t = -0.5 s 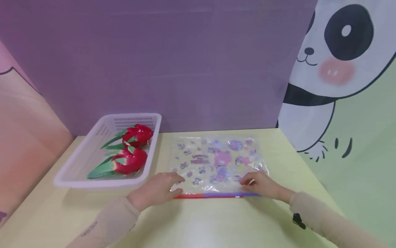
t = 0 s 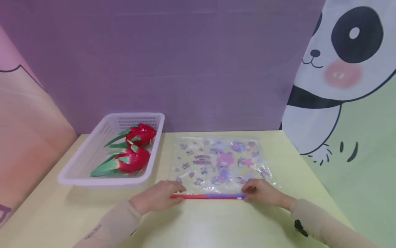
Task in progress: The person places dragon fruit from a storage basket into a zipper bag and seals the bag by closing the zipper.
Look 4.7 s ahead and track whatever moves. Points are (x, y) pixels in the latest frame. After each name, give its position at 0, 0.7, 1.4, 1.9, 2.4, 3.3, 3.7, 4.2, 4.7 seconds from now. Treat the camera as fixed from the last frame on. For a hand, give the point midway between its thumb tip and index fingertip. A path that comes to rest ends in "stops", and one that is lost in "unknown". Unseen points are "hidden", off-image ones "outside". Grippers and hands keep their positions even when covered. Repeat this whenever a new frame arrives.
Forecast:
clear printed bag with purple zipper: (235, 167) (235, 167) (226, 160) (223, 158) (210, 159) (207, 156) (209, 158) (211, 160) (216, 161)
left hand: (185, 194) (186, 193) (193, 188) (210, 171) (199, 156) (186, 162) (193, 161) (192, 166) (168, 175)
right hand: (244, 196) (244, 195) (233, 181) (213, 173) (219, 154) (228, 144) (221, 145) (219, 147) (223, 145)

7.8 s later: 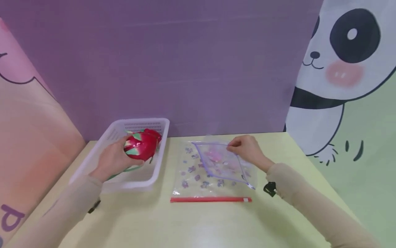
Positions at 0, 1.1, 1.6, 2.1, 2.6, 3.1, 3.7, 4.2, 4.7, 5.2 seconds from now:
clear printed bag with purple zipper: (222, 161) (221, 163) (223, 166) (232, 169) (233, 172) (226, 161) (220, 143) (226, 150) (227, 161) (222, 162)
red dragon fruit with green leaves: (139, 147) (170, 157) (190, 165) (206, 171) (211, 170) (215, 178) (215, 167) (220, 161) (219, 172) (216, 169)
left hand: (139, 148) (170, 157) (189, 165) (205, 170) (210, 170) (216, 177) (214, 165) (218, 164) (218, 170) (211, 166)
right hand: (228, 148) (229, 150) (227, 153) (226, 153) (221, 152) (217, 150) (215, 149) (215, 141) (218, 138) (218, 134)

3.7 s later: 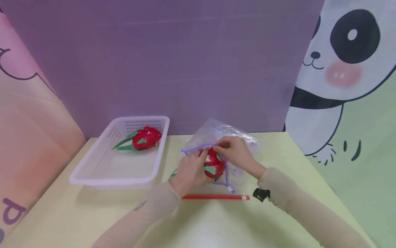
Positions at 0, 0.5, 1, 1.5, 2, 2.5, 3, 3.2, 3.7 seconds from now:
clear printed bag with purple zipper: (219, 141) (225, 148) (226, 159) (220, 160) (220, 160) (219, 165) (221, 163) (223, 144) (229, 129)
red dragon fruit with green leaves: (213, 165) (219, 159) (217, 170) (214, 167) (214, 167) (218, 168) (220, 167) (223, 154) (224, 144)
left hand: (213, 163) (217, 162) (217, 168) (209, 163) (204, 160) (199, 157) (199, 146) (200, 131) (203, 109)
right hand: (214, 147) (214, 139) (217, 137) (217, 133) (218, 134) (232, 149) (243, 172) (249, 150) (258, 117)

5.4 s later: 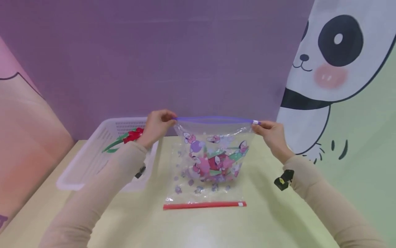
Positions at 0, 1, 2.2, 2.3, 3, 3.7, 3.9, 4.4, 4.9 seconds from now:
left hand: (178, 120) (235, 125) (250, 125) (250, 126) (248, 127) (243, 127) (239, 127) (235, 126) (229, 126)

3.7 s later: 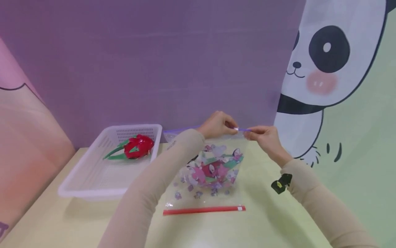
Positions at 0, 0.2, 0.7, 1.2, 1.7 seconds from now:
left hand: (239, 131) (235, 131) (231, 131) (225, 130) (223, 131)

